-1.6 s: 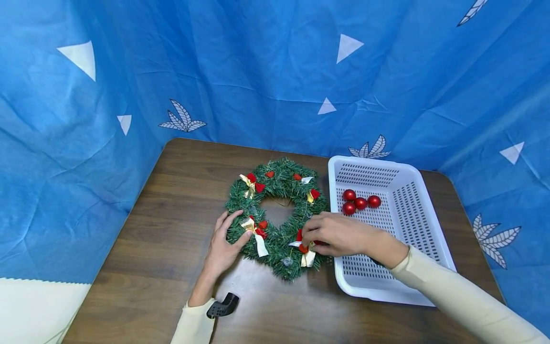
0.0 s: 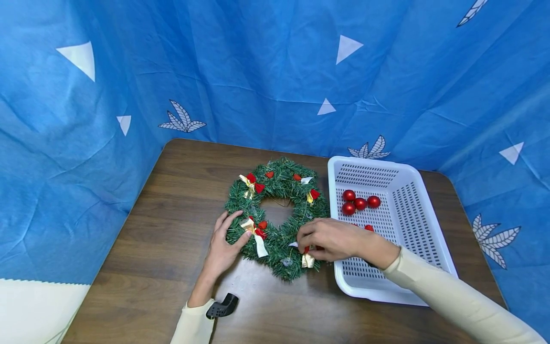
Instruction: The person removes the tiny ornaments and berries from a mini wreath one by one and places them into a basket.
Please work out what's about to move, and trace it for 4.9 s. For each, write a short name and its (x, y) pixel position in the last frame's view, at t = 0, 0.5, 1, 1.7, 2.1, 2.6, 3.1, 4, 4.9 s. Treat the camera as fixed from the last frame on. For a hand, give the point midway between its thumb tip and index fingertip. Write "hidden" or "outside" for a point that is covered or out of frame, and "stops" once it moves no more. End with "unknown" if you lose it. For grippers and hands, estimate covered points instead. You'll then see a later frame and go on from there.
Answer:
small red heart ornament: (307, 249) (312, 241) (318, 236) (343, 225) (360, 224) (374, 223) (380, 225) (383, 228) (388, 252)
right hand: (304, 257) (309, 248) (316, 242) (342, 235) (359, 233) (373, 230) (378, 235) (380, 239) (375, 223)

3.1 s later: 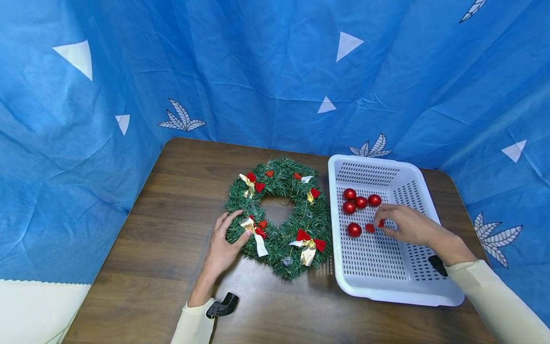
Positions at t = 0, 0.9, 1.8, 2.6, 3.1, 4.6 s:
small red heart ornament: (381, 224) (384, 227) (388, 251) stops
right hand: (379, 234) (381, 238) (375, 222) (352, 201) (332, 190) (295, 175)

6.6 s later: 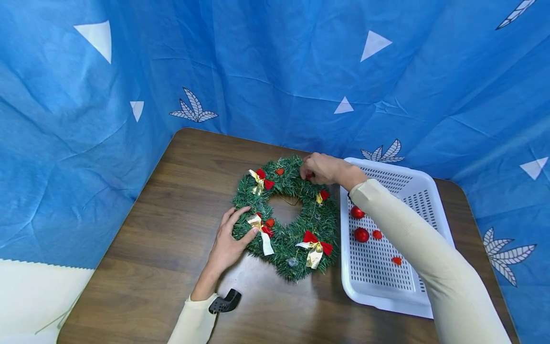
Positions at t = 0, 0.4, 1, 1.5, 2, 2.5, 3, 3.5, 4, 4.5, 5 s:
small red heart ornament: (308, 177) (310, 174) (314, 170) (322, 168) (336, 171) (349, 171) (361, 177) (368, 188) (371, 198) (378, 202) (382, 206)
right hand: (308, 181) (308, 179) (310, 175) (318, 175) (333, 178) (346, 178) (358, 184) (365, 196) (370, 204) (376, 212) (380, 217)

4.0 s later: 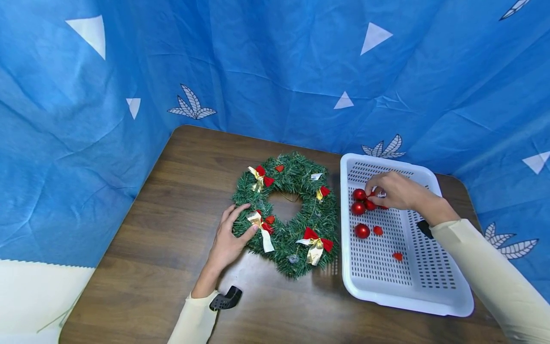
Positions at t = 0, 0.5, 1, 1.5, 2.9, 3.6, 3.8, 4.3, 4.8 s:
small red heart ornament: (372, 194) (379, 199) (383, 203) (382, 218) stops
right hand: (371, 201) (376, 208) (381, 214) (382, 210) (364, 199) (350, 199) (345, 199) (330, 202) (318, 207)

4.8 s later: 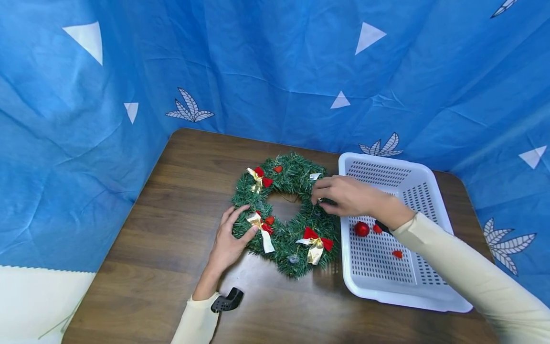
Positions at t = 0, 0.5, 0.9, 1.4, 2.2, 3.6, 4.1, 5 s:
small red heart ornament: (270, 220) (270, 220) (270, 220) (270, 220) (269, 221) (287, 209) (308, 201) (352, 196)
right hand: (317, 207) (305, 211) (289, 216) (274, 224) (267, 227) (284, 217) (304, 208) (351, 203)

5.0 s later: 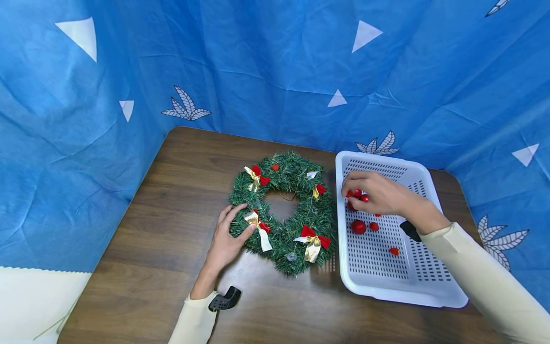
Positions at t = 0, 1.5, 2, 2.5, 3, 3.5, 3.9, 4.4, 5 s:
small red heart ornament: (350, 194) (350, 215) stops
small red heart ornament: (275, 167) (275, 167) (275, 167) (275, 167) (275, 167) (275, 167) (274, 167) (278, 162) (318, 164)
right hand: (348, 201) (357, 198) (336, 181) (314, 175) (284, 168) (274, 169) (271, 171) (275, 168) (314, 170)

